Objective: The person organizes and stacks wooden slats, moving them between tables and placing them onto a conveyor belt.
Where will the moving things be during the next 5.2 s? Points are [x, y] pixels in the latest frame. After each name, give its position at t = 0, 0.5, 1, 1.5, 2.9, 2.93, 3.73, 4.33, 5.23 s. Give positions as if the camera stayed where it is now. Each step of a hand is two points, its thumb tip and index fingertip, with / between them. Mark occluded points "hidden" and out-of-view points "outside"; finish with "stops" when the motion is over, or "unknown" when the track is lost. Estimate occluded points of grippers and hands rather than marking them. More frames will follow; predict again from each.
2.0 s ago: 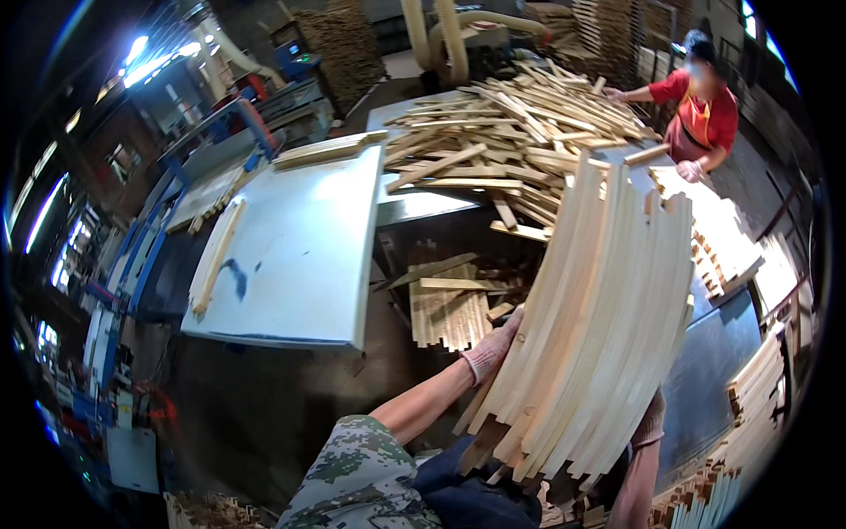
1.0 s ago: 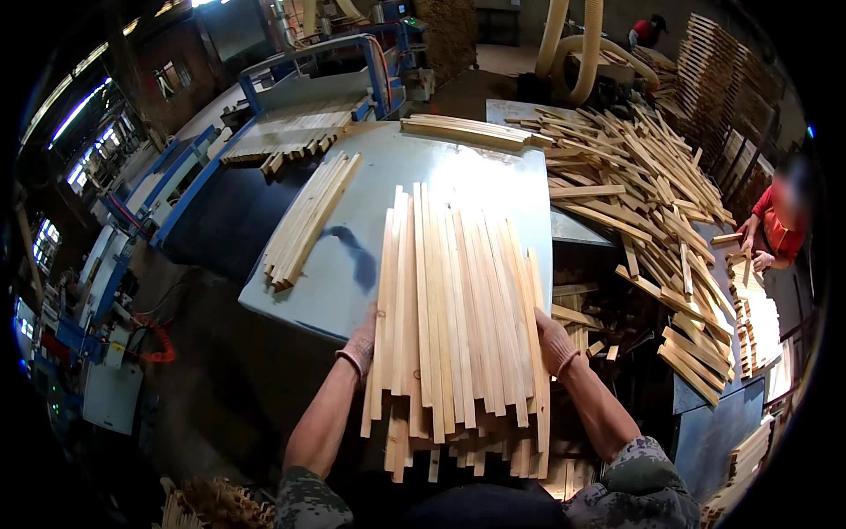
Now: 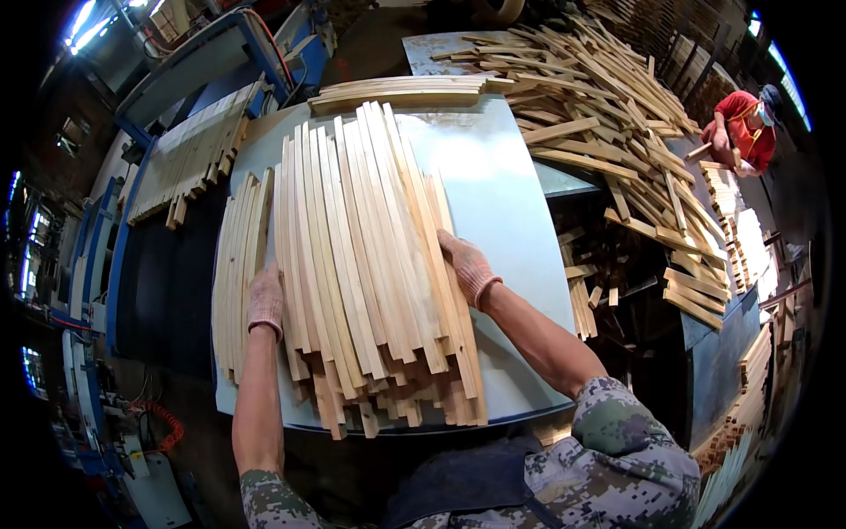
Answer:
large stack of wooden slats: [370, 258] [361, 255] [386, 250] [366, 254] [366, 254] [366, 254] [366, 254] [366, 254] hidden
small bunch of wooden slats: [241, 264] [245, 263] [262, 279] [252, 269] stops
narrow batch of wooden slats: hidden hidden hidden hidden [173, 290] [168, 292] [122, 282] stops
wide batch of wooden slats: hidden hidden hidden hidden hidden hidden hidden [297, 269] [336, 247]
left hand: [278, 264]/[277, 273] [261, 268]/[249, 253] [256, 283]/[240, 267] [299, 264]/[284, 240] [170, 302]/[167, 288] [163, 302]/[161, 292] [131, 339]/[129, 329] [215, 305]/[219, 281] [315, 288]/[304, 261]
right hand: [440, 232]/[431, 249] [445, 237]/[453, 225] [477, 248]/[479, 246] [462, 234]/[467, 233] [179, 307]/[196, 306] [175, 308]/[191, 307] [143, 315]/[150, 310] [279, 254]/[312, 240] [416, 232]/[450, 251]

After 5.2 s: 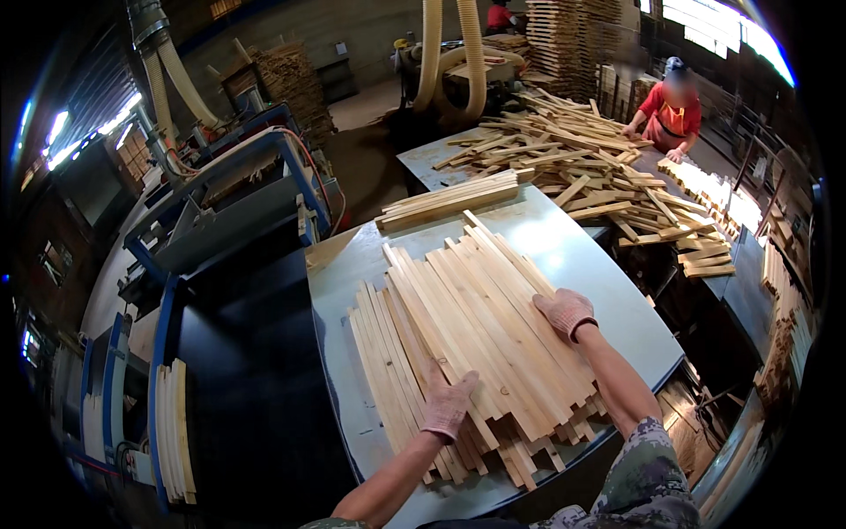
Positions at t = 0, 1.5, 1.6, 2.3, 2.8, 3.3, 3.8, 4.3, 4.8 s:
wide batch of wooden slats: [486, 331] [282, 430] [267, 430] [229, 429] stops
uneven batch of wooden slats: hidden hidden hidden [413, 391] [413, 391] [416, 387] [414, 380] [304, 409] [305, 410]
left hand: [475, 374]/[441, 361] [242, 455]/[230, 442] [234, 451]/[220, 445] [216, 456]/[199, 441] [219, 459]/[209, 443] [318, 443]/[300, 416] [401, 444]/[370, 412] [291, 472]/[264, 446] [277, 474]/[256, 444]
right hand: [538, 298]/[558, 305] [291, 432]/[317, 430] [278, 435]/[302, 434] [296, 467]/[307, 452] [567, 437]/[566, 433] [533, 439]/[551, 421] [468, 364]/[495, 364] [330, 408]/[357, 405] [326, 430]/[348, 428]

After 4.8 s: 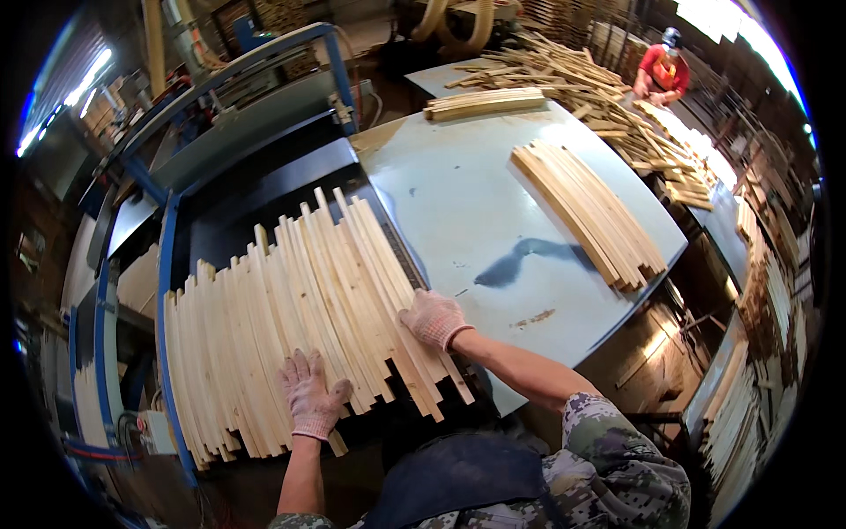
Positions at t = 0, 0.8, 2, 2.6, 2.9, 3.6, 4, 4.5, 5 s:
uneven batch of wooden slats: [364, 302] [349, 311] stops
single wooden slat: hidden hidden [428, 268] [489, 260] [476, 266] [458, 237] stops
single yellowish wooden slat: hidden hidden hidden hidden hidden hidden [254, 348] [250, 341] [239, 325]
left hand: [346, 382]/[313, 352] [333, 381]/[309, 357] [279, 389]/[251, 376] [164, 423]/[137, 419] [160, 426]/[134, 422] [305, 401]/[271, 381] [305, 400]/[268, 388] [307, 400]/[265, 389] [280, 403]/[262, 393]
right hand: [404, 310]/[422, 308] [576, 233]/[573, 212] [427, 267]/[433, 266] [488, 255]/[496, 247] [457, 266]/[464, 248] [343, 276]/[341, 248] [248, 275]/[245, 259] [236, 266]/[234, 252] [264, 262]/[268, 225]

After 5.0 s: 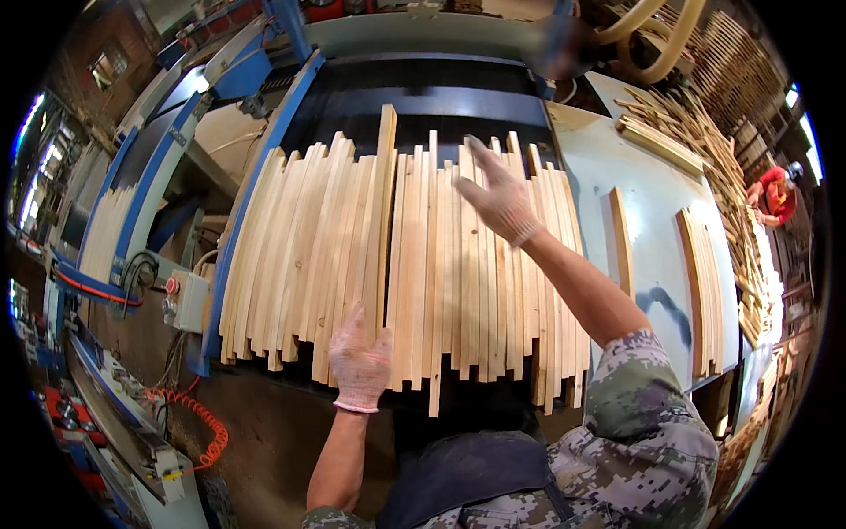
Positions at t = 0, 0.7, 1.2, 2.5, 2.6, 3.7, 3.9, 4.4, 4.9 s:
single wooden slat: [624, 258] [629, 289] [577, 289] [576, 276] [576, 276] hidden hidden hidden hidden
single yellowish wooden slat: [378, 225] [375, 268] [373, 270] [637, 330] [637, 331] [641, 335] [666, 378] outside outside
left hand: [387, 333]/[367, 312] [364, 319]/[375, 311] [367, 316]/[373, 306] [189, 285]/[161, 280] [189, 290]/[160, 281] [537, 418]/[542, 400] [552, 435]/[560, 422] [612, 465]/[606, 458] [601, 506]/[596, 504]
right hand: [466, 177]/[480, 141] [622, 284]/[628, 283] [572, 282]/[575, 282] [631, 338]/[632, 336] [630, 337]/[632, 338] [610, 379]/[610, 373] [609, 422]/[615, 414] outside outside

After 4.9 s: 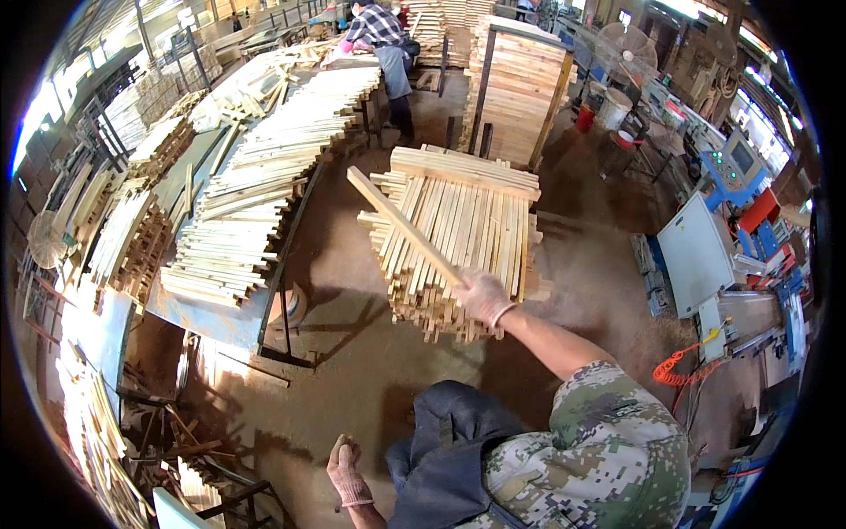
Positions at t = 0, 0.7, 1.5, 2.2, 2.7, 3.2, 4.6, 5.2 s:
single yellowish wooden slat: [416, 238] [464, 172] stops
left hand: [342, 447]/[342, 437] [364, 388]/[363, 384] [369, 398]/[371, 395] [379, 449]/[381, 453] [419, 472]/[422, 472] [412, 486]/[417, 484] outside outside
right hand: [454, 288]/[452, 281] [508, 204]/[513, 185] [479, 197]/[486, 170] [389, 233]/[384, 209] [364, 353]/[351, 344] [368, 372]/[362, 367] outside outside

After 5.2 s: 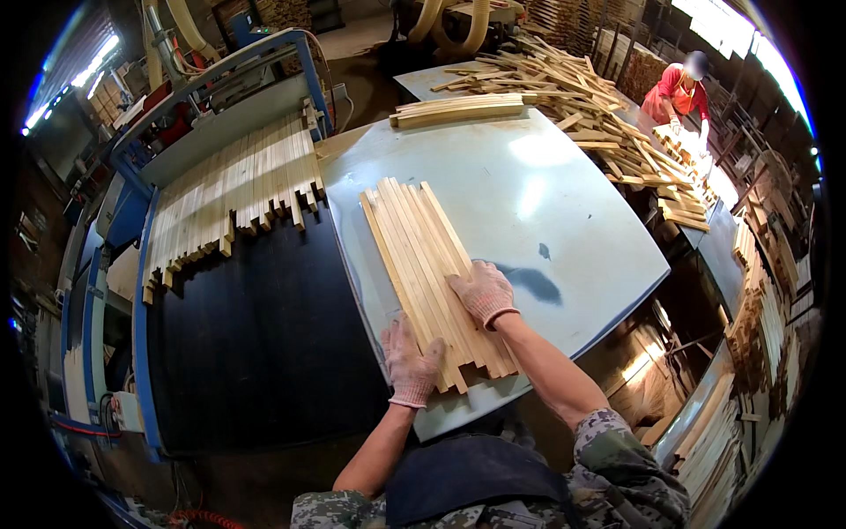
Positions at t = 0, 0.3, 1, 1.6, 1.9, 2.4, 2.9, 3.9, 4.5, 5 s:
slim stack of wooden slats: [434, 284] [426, 289] [467, 307] hidden hidden hidden hidden hidden hidden hidden
loose layer of wooden slats: [705, 488] [705, 488] [705, 488] [705, 488] [705, 488] [705, 488] [705, 488] [694, 509] [701, 505] [701, 505]
left hand: [440, 342]/[403, 315] [441, 346]/[402, 317] [534, 416]/[547, 400] [601, 465]/[599, 461] [618, 459]/[615, 457] [657, 437]/[652, 438] [675, 447]/[667, 447] [690, 482]/[685, 485] [687, 498]/[684, 494] [691, 505]/[694, 486]
right hand: [452, 277]/[476, 269] [455, 284]/[476, 273] [552, 412]/[542, 412] [559, 489]/[551, 492] [563, 495]/[552, 495] [598, 510]/[586, 512] [609, 507]/[601, 509] outside outside outside

